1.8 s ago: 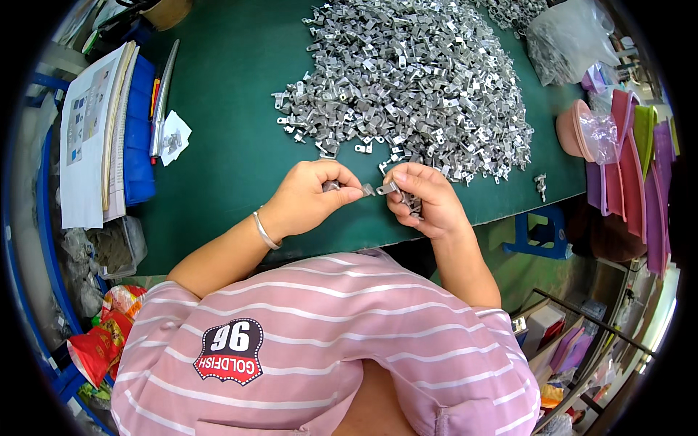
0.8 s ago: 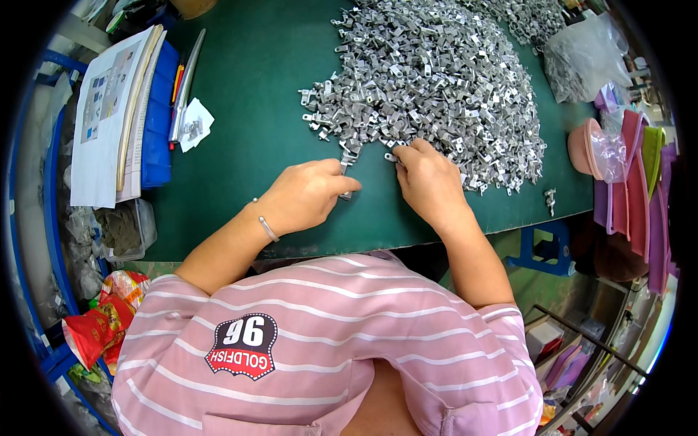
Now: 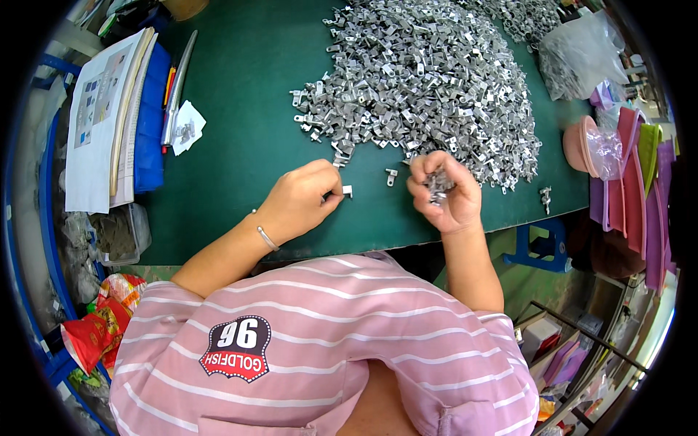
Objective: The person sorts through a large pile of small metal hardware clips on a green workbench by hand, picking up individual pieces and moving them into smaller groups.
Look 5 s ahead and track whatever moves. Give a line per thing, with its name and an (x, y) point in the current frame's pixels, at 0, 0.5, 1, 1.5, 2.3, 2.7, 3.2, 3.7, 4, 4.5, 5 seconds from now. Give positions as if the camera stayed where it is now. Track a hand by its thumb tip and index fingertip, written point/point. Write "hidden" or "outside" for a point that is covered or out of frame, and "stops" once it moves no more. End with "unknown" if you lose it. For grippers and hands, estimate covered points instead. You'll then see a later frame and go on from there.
handful of metal clips: (326, 197) (331, 195) (336, 193) (306, 229) (281, 261) hidden hidden hidden hidden hidden hidden
handful of metal clips: (438, 184) (405, 181) (412, 201) hidden hidden hidden hidden hidden hidden hidden hidden
handful of metal clips: hidden hidden hidden hidden hidden hidden hidden (363, 202) (330, 169) (320, 157) (308, 145)
handful of metal clips: hidden hidden hidden hidden hidden hidden (390, 187) (393, 196) (410, 203) (438, 216) hidden
small metal clip: (347, 191) (346, 191) (368, 196) hidden hidden hidden hidden hidden hidden hidden hidden
left hand: (338, 195)/(336, 191) (338, 194)/(337, 187) (354, 195)/(365, 185) (327, 163)/(348, 164) (283, 244)/(293, 244) (340, 232)/(334, 218) (303, 258)/(308, 252) (350, 200)/(358, 193) (341, 181)/(339, 164) (372, 186)/(379, 175) (318, 132)/(319, 123)
right hand: (443, 161)/(428, 169) (385, 176)/(385, 171) (415, 175)/(402, 172) (326, 191)/(316, 178) (410, 180)/(412, 165) (397, 180)/(397, 166) (383, 192)/(396, 185) (405, 206)/(402, 193) (417, 199)/(418, 194) (433, 191)/(429, 188) (370, 183)/(377, 173)

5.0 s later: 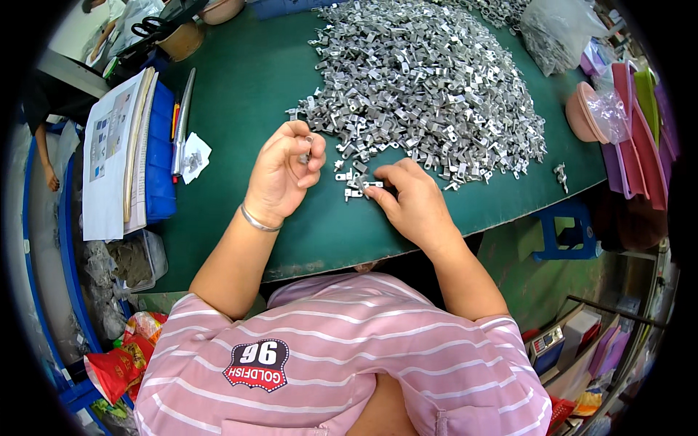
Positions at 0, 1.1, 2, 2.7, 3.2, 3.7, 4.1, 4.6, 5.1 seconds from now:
handful of metal clips: (305, 155) hidden (354, 186) (336, 190) (334, 185) (332, 180) (339, 185) hidden hidden
left hand: (313, 141)/(313, 133) (365, 174)/(362, 170) (354, 168)/(361, 174) (341, 165)/(351, 177) (367, 206)/(362, 188) (348, 188)/(340, 179) (355, 191)/(354, 183) (347, 174)/(358, 171) (360, 192)/(352, 178)
right hand: (376, 188)/(381, 177) (400, 168)/(402, 162) (388, 180)/(382, 172) (412, 170)/(406, 178) (386, 199)/(386, 186) (399, 193)/(405, 190) (387, 199)/(392, 194) (408, 185)/(406, 178) (376, 193)/(381, 190)

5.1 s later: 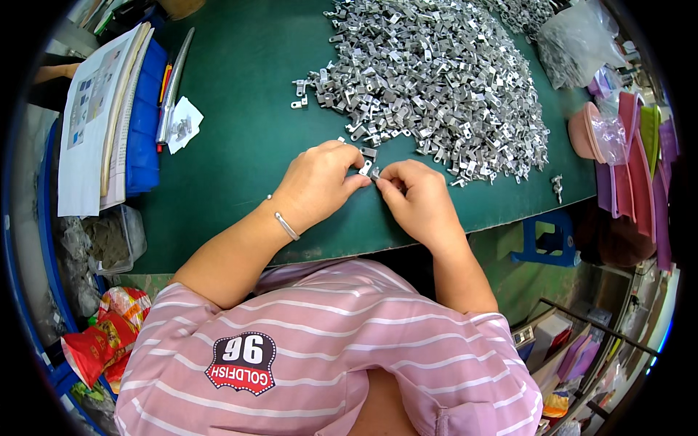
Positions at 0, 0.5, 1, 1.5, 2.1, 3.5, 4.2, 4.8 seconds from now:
handful of metal clips: hidden hidden hidden (334, 155) hidden hidden (321, 192) (339, 154)
handful of metal clips: (423, 203) (423, 204) (417, 177) (417, 164) hidden hidden (432, 188) hidden
left hand: (365, 178)/(359, 162) (364, 156)/(368, 170) (353, 151)/(355, 142) (356, 158)/(353, 162) (358, 140)/(356, 131) (357, 167)/(358, 162) (332, 170)/(350, 173) (353, 156)/(344, 147)
right hand: (383, 181)/(387, 178) (408, 174)/(402, 177) (391, 172)/(395, 165) (392, 154)/(394, 147) (399, 166)/(400, 161) (396, 169)/(392, 172) (428, 157)/(421, 163) (373, 178)/(378, 169)

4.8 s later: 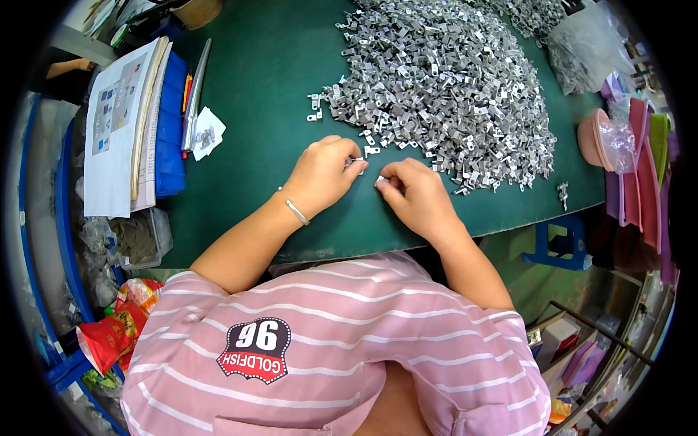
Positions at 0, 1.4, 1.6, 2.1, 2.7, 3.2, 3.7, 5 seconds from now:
handful of metal clips: (351, 162) (287, 116) (311, 124) (338, 186) (388, 183) (448, 263) hidden hidden
handful of metal clips: hidden hidden hidden (410, 195) (436, 241) (448, 263) hidden hidden
left hand: (364, 164)/(356, 156) (315, 117)/(310, 115) (326, 125)/(319, 115) (353, 160)/(359, 174) (419, 170)/(409, 172) (325, 133)/(329, 147) (317, 120)/(317, 99) (359, 205)/(364, 182)
right hand: (383, 185)/(387, 176) (374, 158)/(374, 151) (373, 161)/(375, 154) (400, 168)/(381, 170) (400, 149)/(380, 145) (452, 246)/(443, 249) (399, 192)/(389, 193) (401, 195)/(399, 185)

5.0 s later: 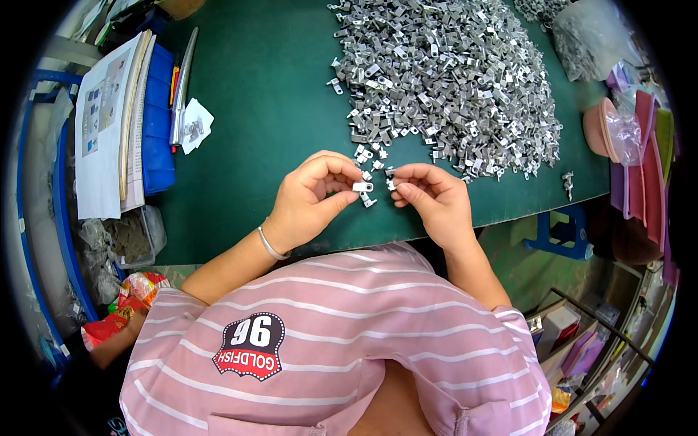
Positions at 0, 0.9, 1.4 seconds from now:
left hand: (355, 196)/(360, 170) (362, 221)/(369, 203) (350, 178)/(359, 177)

